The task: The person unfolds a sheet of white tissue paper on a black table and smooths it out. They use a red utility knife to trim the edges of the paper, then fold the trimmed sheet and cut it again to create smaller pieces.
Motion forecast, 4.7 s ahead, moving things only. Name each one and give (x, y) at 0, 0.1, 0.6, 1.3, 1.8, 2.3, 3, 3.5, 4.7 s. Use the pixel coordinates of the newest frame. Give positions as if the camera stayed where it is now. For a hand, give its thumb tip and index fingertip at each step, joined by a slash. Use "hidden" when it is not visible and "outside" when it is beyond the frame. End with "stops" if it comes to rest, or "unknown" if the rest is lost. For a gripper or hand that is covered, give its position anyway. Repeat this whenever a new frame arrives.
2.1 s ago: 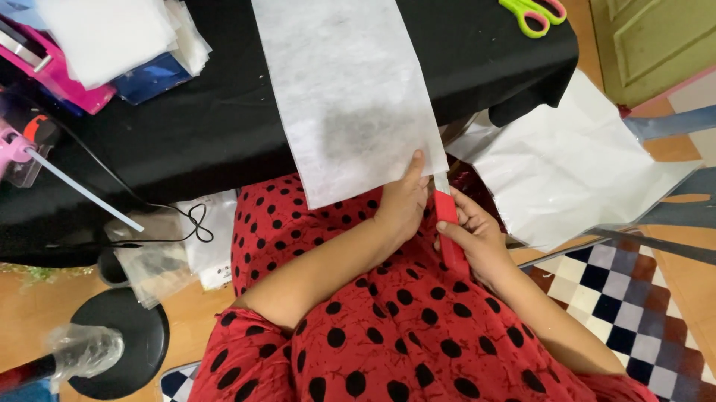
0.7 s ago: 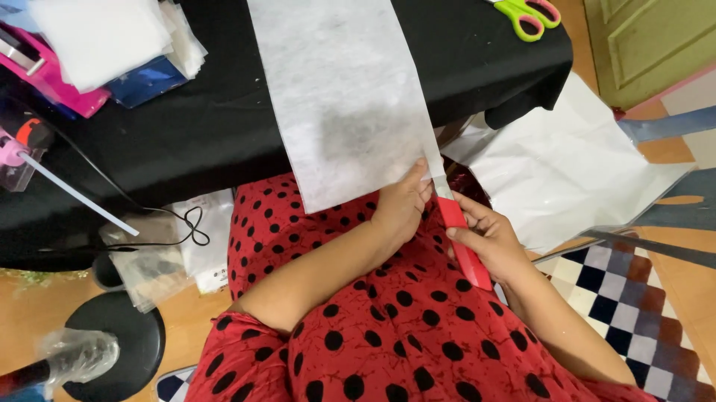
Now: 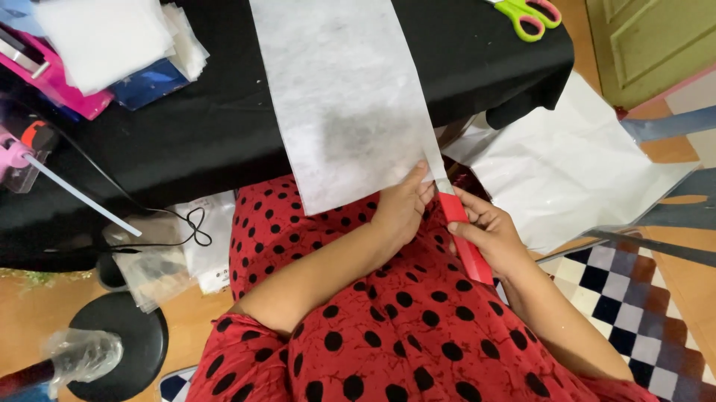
red-handled knife: (451, 207) (450, 204) (452, 203) (453, 195) (458, 200) (454, 193) (448, 190) (444, 190) (434, 169)
left hand: (428, 159)/(426, 155) (427, 159)/(426, 155) (426, 162)/(424, 159) (425, 162)/(424, 160) (426, 162)/(422, 157) (423, 206)/(426, 226) (326, 84)/(304, 56) stops
right hand: (448, 228)/(448, 187) (447, 226)/(448, 185) (449, 225)/(449, 185) (451, 216)/(450, 178) (460, 221)/(458, 183) (452, 214)/(451, 177) (448, 209)/(448, 177) (436, 211)/(439, 209) (418, 183)/(422, 181)

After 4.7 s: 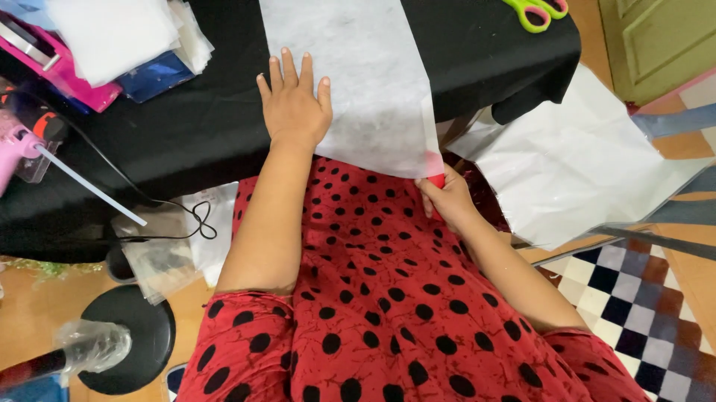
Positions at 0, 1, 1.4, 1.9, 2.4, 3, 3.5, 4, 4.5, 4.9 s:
long folded white tissue paper sheet: (354, 84) (353, 86) (354, 87) (354, 87) (354, 87) (354, 87) (357, 82) (355, 74) (353, 73) (350, 68)
red-handled knife: (434, 165) (440, 174) (449, 173) (441, 163) (430, 160) (436, 157) (449, 156) (451, 152) (445, 158) (445, 158)
right hand: (418, 180)/(422, 177) (432, 194)/(434, 190) (439, 199)/(447, 197) (428, 188)/(424, 177) (425, 186)/(422, 182) (423, 179)/(426, 175) (436, 185)/(444, 172) (442, 185)/(444, 166) (439, 190)/(438, 173) (439, 190)/(438, 171)

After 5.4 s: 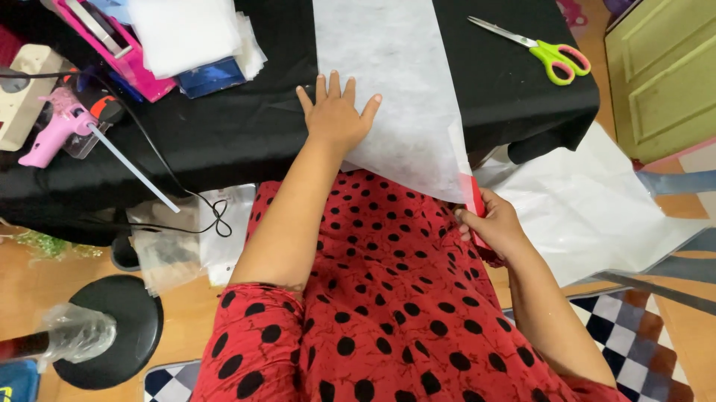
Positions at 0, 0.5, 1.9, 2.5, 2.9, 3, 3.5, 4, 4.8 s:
long folded white tissue paper sheet: (389, 92) (388, 91) (389, 106) (390, 104) (390, 100) (388, 99) (391, 106) stops
red-handled knife: (468, 184) (467, 187) (454, 177) (460, 172) (456, 171) (456, 173) (457, 169) (461, 171) (463, 174)
left hand: (378, 97)/(351, 79) (418, 148)/(433, 112) (378, 95)/(355, 67) stops
right hand: (459, 213)/(458, 195) (457, 217)/(460, 197) (445, 203)/(448, 183) (449, 198)/(450, 179) (442, 196)/(448, 194) (443, 198)/(446, 201) (443, 196)/(445, 191) (468, 203)/(452, 174) (473, 185)/(461, 177)

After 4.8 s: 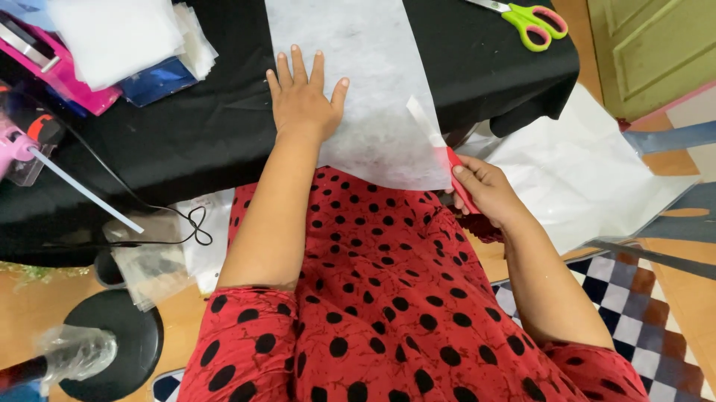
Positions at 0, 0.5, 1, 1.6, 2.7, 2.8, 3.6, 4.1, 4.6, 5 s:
long folded white tissue paper sheet: (358, 89) (360, 86) (358, 84) (359, 89) (357, 89) (354, 88) (354, 76) (353, 77) (351, 73) (350, 70)
red-handled knife: (445, 155) (448, 156) (453, 163) (447, 160) (447, 155) (443, 150) (443, 142) (453, 143) (445, 141) (446, 131)
right hand: (456, 167)/(444, 158) (458, 170)/(446, 162) (460, 176)/(448, 167) (455, 178)/(441, 159) (457, 172)/(453, 143) (453, 166)/(448, 137) (454, 159)/(448, 134) (451, 177)/(459, 136) (448, 174)/(458, 139) (447, 161)/(459, 129)

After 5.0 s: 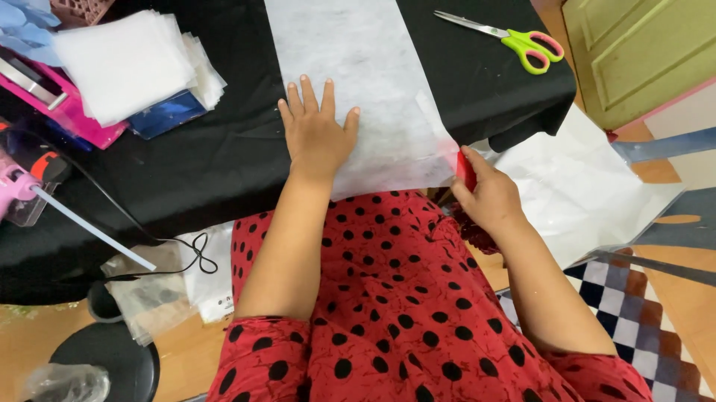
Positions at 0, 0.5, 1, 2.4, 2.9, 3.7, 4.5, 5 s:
long folded white tissue paper sheet: (359, 96) (356, 89) (357, 89) (358, 94) (355, 73) (352, 63) stops
red-handled knife: (453, 152) (462, 154) (456, 145) (455, 140) (461, 134) (459, 121) (444, 97) (448, 83)
right hand: (456, 181)/(465, 150) (471, 187)/(475, 145) (461, 171)/(465, 147) (458, 163)/(462, 139) (470, 160)/(472, 137) (468, 142)/(471, 122) (459, 116)/(457, 99) (462, 104)/(460, 86)

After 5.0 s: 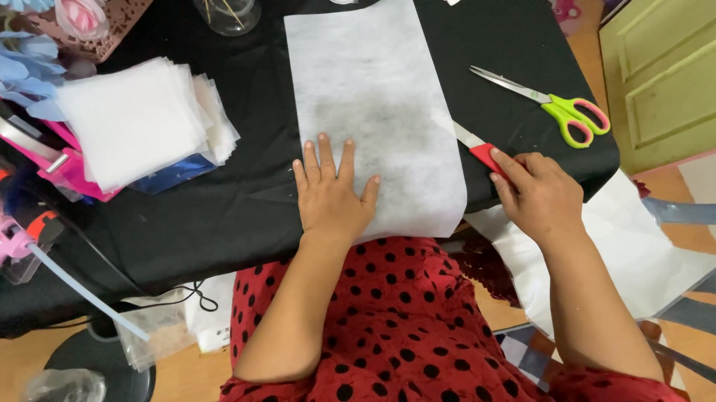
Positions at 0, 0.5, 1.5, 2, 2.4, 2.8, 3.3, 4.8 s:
red-handled knife: (482, 151) (471, 139) (479, 140) (470, 133) (467, 125) (459, 122) (469, 120) (453, 87)
left hand: (377, 179)/(347, 145) (377, 178)/(347, 144) (351, 126)/(328, 92) stops
right hand: (496, 175)/(495, 156) (487, 162)/(484, 144) (493, 164)/(495, 144) (482, 159)/(483, 138) (480, 150)/(481, 129) (474, 146)/(472, 126) (482, 145)/(482, 124) (463, 110)/(463, 91)

